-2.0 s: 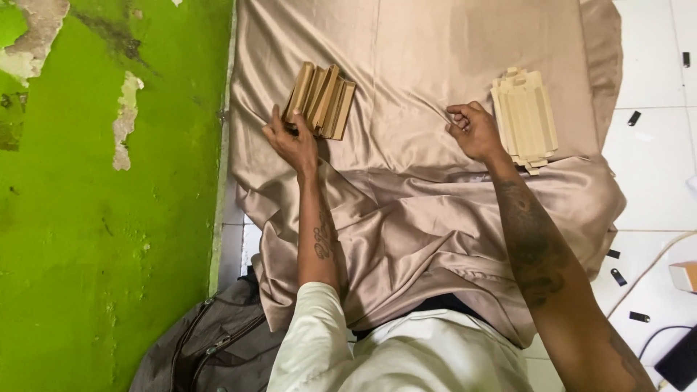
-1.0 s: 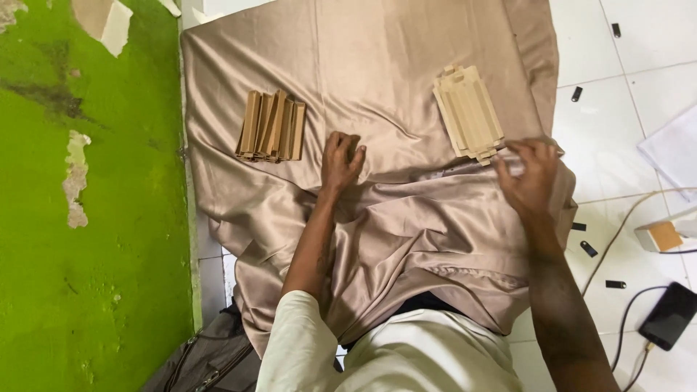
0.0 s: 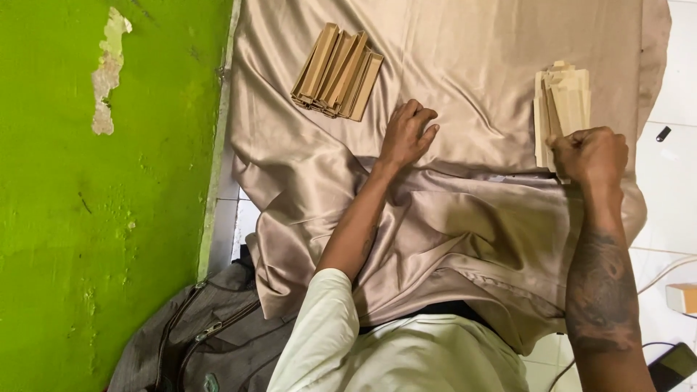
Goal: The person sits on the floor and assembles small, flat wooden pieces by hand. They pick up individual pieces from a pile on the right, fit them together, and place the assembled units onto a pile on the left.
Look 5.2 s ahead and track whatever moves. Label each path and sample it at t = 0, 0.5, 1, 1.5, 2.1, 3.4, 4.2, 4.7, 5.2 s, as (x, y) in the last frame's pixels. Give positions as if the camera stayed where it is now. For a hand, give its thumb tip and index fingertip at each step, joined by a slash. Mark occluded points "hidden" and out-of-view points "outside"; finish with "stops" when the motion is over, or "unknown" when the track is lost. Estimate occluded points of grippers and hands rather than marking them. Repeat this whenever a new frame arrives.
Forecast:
flat tan cardboard box blank: (564, 118) (455, 109) (465, 118) (468, 115) (467, 112) (466, 108) (460, 100) stops
left hand: (436, 126)/(435, 114) (438, 127)/(438, 119) (440, 128)/(442, 114) (448, 122)/(449, 122) (458, 129)/(457, 125) (443, 120)/(444, 119) (425, 99)/(435, 99) (431, 107)/(430, 104) (427, 109)/(432, 83)
right hand: (548, 135)/(568, 163) (471, 127)/(464, 126) (481, 131)/(478, 128) (481, 123)/(481, 120) (478, 126)/(478, 123) (482, 120)/(483, 121) (485, 106)/(481, 104) (484, 106)/(479, 99) (495, 102)/(487, 78)

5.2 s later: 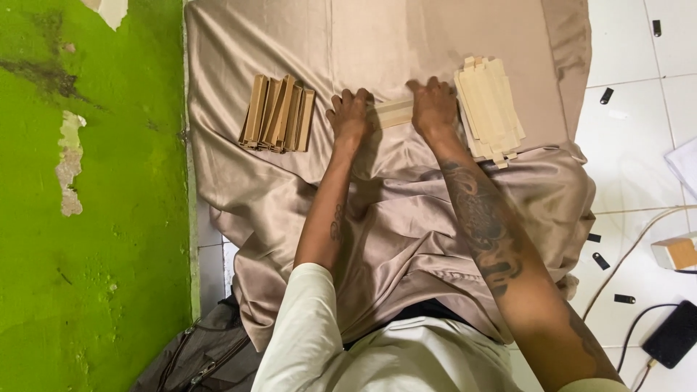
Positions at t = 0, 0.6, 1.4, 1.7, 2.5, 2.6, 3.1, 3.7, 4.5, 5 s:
flat tan cardboard box blank: (393, 112) (391, 118) (394, 137) (391, 132) (401, 135) (401, 135) (397, 138) (396, 135) (393, 135) (392, 140)
left hand: (367, 126)/(365, 102) (367, 121)/(371, 121) (373, 132)/(378, 128) (369, 128)/(376, 131) (377, 137)/(376, 135) (380, 143)/(378, 137) (378, 143)/(376, 143) (379, 142)/(377, 138) (379, 139)/(377, 135) (384, 149)/(383, 147)
right hand: (424, 107)/(411, 87) (412, 113)/(411, 114) (413, 133)/(413, 132) (411, 125)/(411, 124) (425, 124)/(423, 131) (425, 126)/(425, 132) (412, 146)/(421, 141) (417, 136)/(412, 131) (404, 126)/(405, 121) (388, 142)/(396, 135)

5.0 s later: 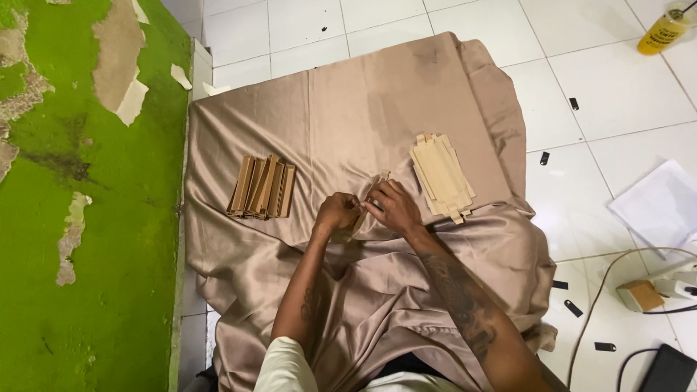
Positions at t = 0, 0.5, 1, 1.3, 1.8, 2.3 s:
flat tan cardboard box blank: (367, 203) (361, 192) (363, 181) (363, 180) (363, 192) (354, 191)
left hand: (361, 210)/(360, 209) (355, 201)/(347, 179) (370, 213)/(370, 187) (372, 213)/(370, 184) (359, 219)/(361, 200) (362, 220)/(354, 201)
right hand: (363, 204)/(370, 198) (372, 196)/(366, 192) (370, 200)/(372, 197) (368, 201)/(368, 191) (369, 205)/(374, 192) (376, 223)/(362, 196)

